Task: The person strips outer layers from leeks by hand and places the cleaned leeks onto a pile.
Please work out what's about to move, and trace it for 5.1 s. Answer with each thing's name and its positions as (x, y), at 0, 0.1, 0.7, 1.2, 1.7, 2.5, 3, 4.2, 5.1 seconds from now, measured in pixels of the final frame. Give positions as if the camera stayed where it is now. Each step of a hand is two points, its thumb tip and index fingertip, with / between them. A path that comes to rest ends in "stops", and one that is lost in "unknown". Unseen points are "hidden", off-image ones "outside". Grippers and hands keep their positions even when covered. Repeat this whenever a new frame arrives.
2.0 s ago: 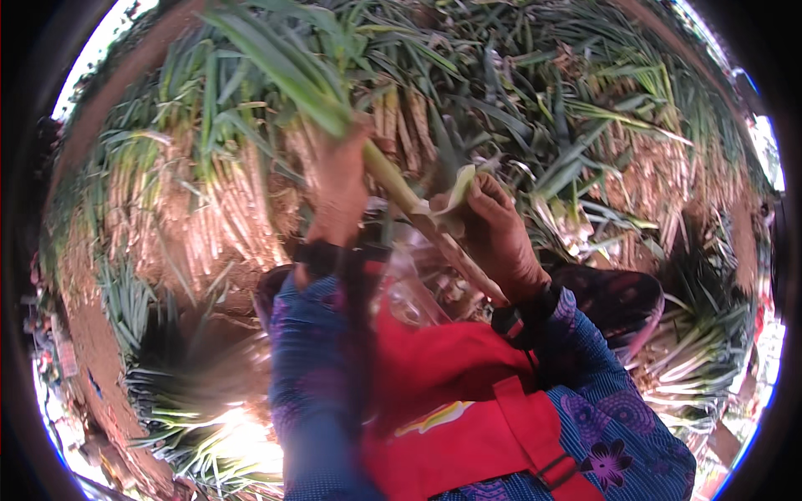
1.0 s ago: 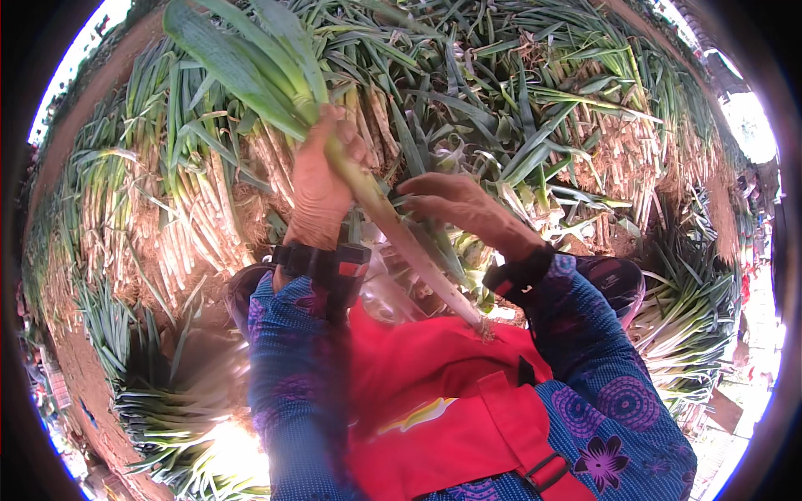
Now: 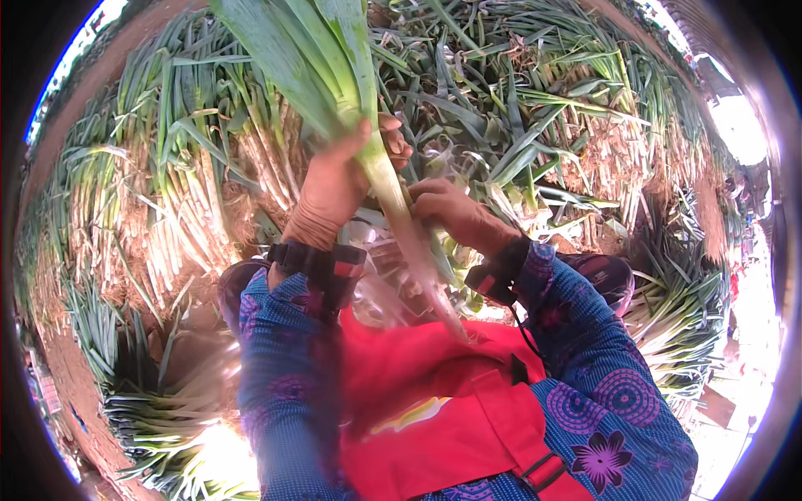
thick leek with broad green leaves: (376, 163) (375, 159) (328, 160) (279, 161) (248, 174) (292, 171) (294, 173) (295, 178) (330, 158)
pale strip of leek skin: hidden hidden (414, 200) (467, 215) (495, 214) (476, 203) stops
left hand: (361, 117)/(395, 123) (359, 114)/(395, 121) (284, 102)/(327, 126) (166, 133)/(225, 131) (158, 143)/(196, 143) (228, 107)/(255, 122) (244, 108)/(253, 124) (236, 111)/(253, 123) (310, 116)/(317, 113)
right hand: (414, 209)/(403, 216) (414, 206)/(409, 216) (425, 203)/(408, 206) (481, 197)/(479, 203) (529, 164)/(523, 160) (406, 252)/(407, 240) (406, 275)/(407, 267) (448, 285)/(436, 278) (418, 249)/(414, 258)

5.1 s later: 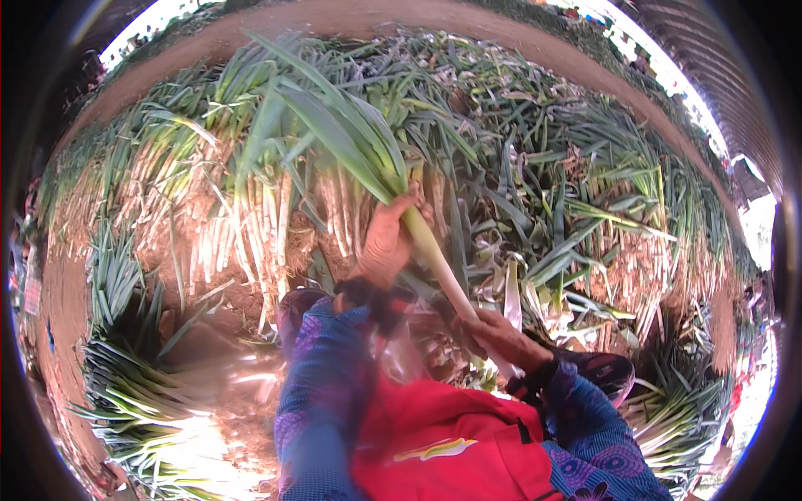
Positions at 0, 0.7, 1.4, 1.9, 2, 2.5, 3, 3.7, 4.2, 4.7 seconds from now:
thick leek with broad green leaves: (416, 228) (415, 213) (110, 326) (177, 457) hidden hidden hidden hidden hidden hidden
left hand: (412, 189)/(415, 188) (459, 255)/(451, 247) (97, 319)/(122, 295) (176, 454)/(177, 450) (181, 435)/(182, 435) (281, 195)/(279, 185) (303, 182)/(299, 175) (278, 191)/(286, 187) (300, 198)/(305, 194) (306, 195)/(311, 191)
right hand: (465, 320)/(457, 328) (477, 311)/(453, 327) (290, 328)/(286, 328) (405, 265)/(397, 272) (415, 264)/(407, 270) (462, 281)/(454, 291) (421, 260)/(414, 267) (349, 238)/(352, 239) (346, 226)/(353, 226) (345, 209)/(339, 210)

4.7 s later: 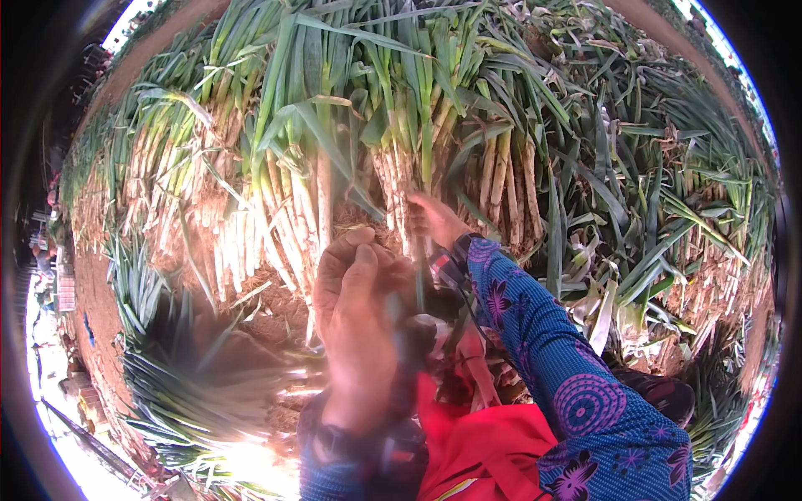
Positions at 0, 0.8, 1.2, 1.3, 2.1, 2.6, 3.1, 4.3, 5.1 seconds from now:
slender leek with green leaves: (426, 163) (502, 250) (568, 268) (570, 271) (558, 283) (556, 287) (479, 251) (510, 257) (542, 276)
left hand: (368, 250)/(375, 235) (488, 221)/(493, 226) (583, 247)/(574, 233) (591, 258)/(581, 240) (579, 282)/(574, 247) (581, 295)/(580, 263) (492, 250)/(486, 206) (471, 226)/(482, 205) (561, 272)/(553, 243)
right hand: (416, 198)/(407, 195) (560, 382)/(542, 363) (583, 374)/(575, 350) (588, 356)/(579, 333) (561, 324)/(552, 312) (571, 327)/(553, 313) (615, 320)/(608, 316) (574, 344)/(550, 339) (558, 299)/(543, 282)

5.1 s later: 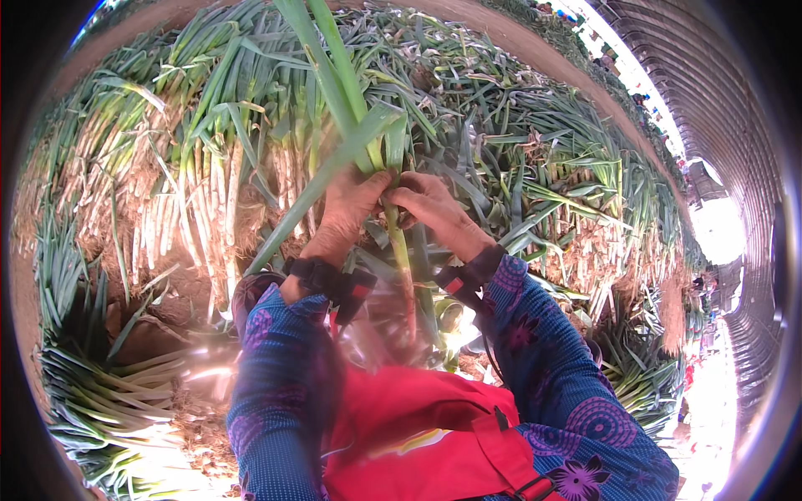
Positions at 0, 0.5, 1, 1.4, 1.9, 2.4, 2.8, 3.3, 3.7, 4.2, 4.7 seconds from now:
slender leek with green leaves: (386, 194) (395, 201) (400, 192) (365, 168) (387, 195) (396, 197) (394, 198) (394, 199) (391, 200) (392, 201) (381, 207)
left hand: (390, 172)/(386, 162) (397, 182)/(390, 175) (401, 169)/(403, 161) (354, 144)/(361, 138) (388, 162)/(381, 163) (384, 168)/(389, 155) (385, 171)/(387, 158) (395, 178)/(397, 163) (394, 178)/(396, 163) (397, 180)/(395, 163) (401, 181)/(392, 162)
right hand: (393, 192)/(385, 193) (394, 194)/(390, 192) (433, 201)/(420, 203) (509, 237)/(504, 239) (428, 242)/(423, 243) (417, 235)/(412, 234) (415, 237)/(413, 234) (415, 246)/(409, 238) (414, 250)/(414, 247) (410, 243)/(410, 242) (396, 265)/(401, 257)

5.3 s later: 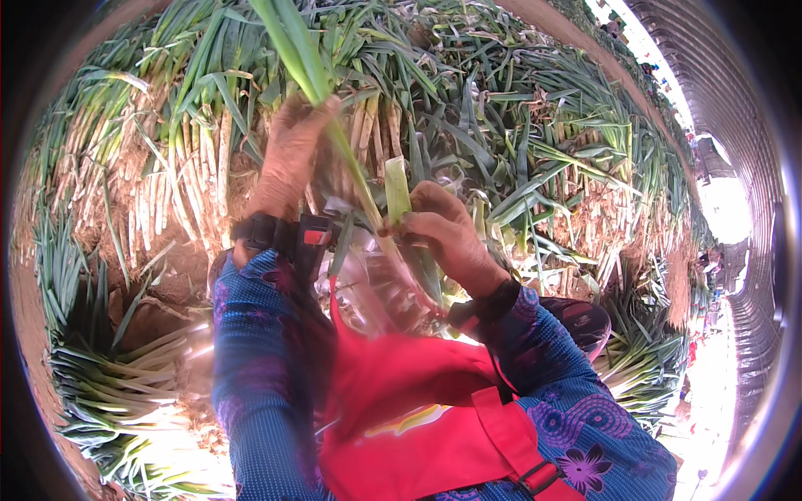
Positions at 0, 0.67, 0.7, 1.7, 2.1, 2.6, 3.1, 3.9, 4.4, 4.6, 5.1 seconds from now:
slender leek with green leaves: (345, 150) (330, 150) (335, 150) (344, 149) (322, 140) (303, 145) (379, 160) (570, 209) (567, 212) (563, 216) (543, 213)
left hand: (334, 99)/(327, 94) (307, 101)/(308, 95) (313, 102)/(312, 97) (323, 104)/(323, 99) (285, 99)/(285, 93) (271, 98)/(261, 100) (375, 120)/(368, 95) (517, 249)/(518, 230) (510, 244)/(510, 234) (511, 248)/(510, 238) (482, 207)/(480, 206)
right hand: (410, 216)/(413, 215) (428, 238)/(426, 229) (417, 233)/(416, 224) (391, 208)/(387, 212) (437, 196)/(428, 192) (492, 206)/(480, 204) (381, 183)/(373, 179) (606, 175)/(596, 173) (600, 178)/(585, 176) (590, 183)/(577, 182) (585, 186)/(575, 185)

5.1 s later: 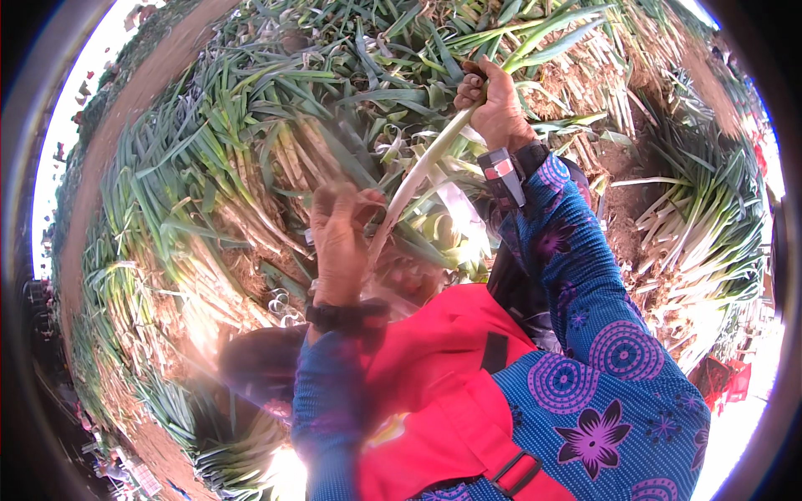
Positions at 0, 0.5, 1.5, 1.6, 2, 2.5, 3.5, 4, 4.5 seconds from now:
slender leek with green leaves: (459, 121) (478, 118) (461, 100) (459, 103) (455, 108) (460, 119) (447, 117) (445, 117) (441, 120)
left hand: (350, 189)/(348, 190) (248, 269)/(250, 264) (416, 214)/(410, 198) (414, 212)/(408, 199) (415, 214)/(408, 209) (400, 222)/(397, 219) (360, 219)/(352, 202) (409, 205)/(408, 198) (402, 205)/(404, 199)
right hand: (481, 57)/(470, 66) (512, 56)/(498, 61) (487, 39)/(462, 39) (487, 40)/(463, 40) (477, 42)/(457, 45) (477, 60)/(472, 67) (483, 45)/(462, 51) (467, 48)/(445, 54) (465, 47)/(441, 54)

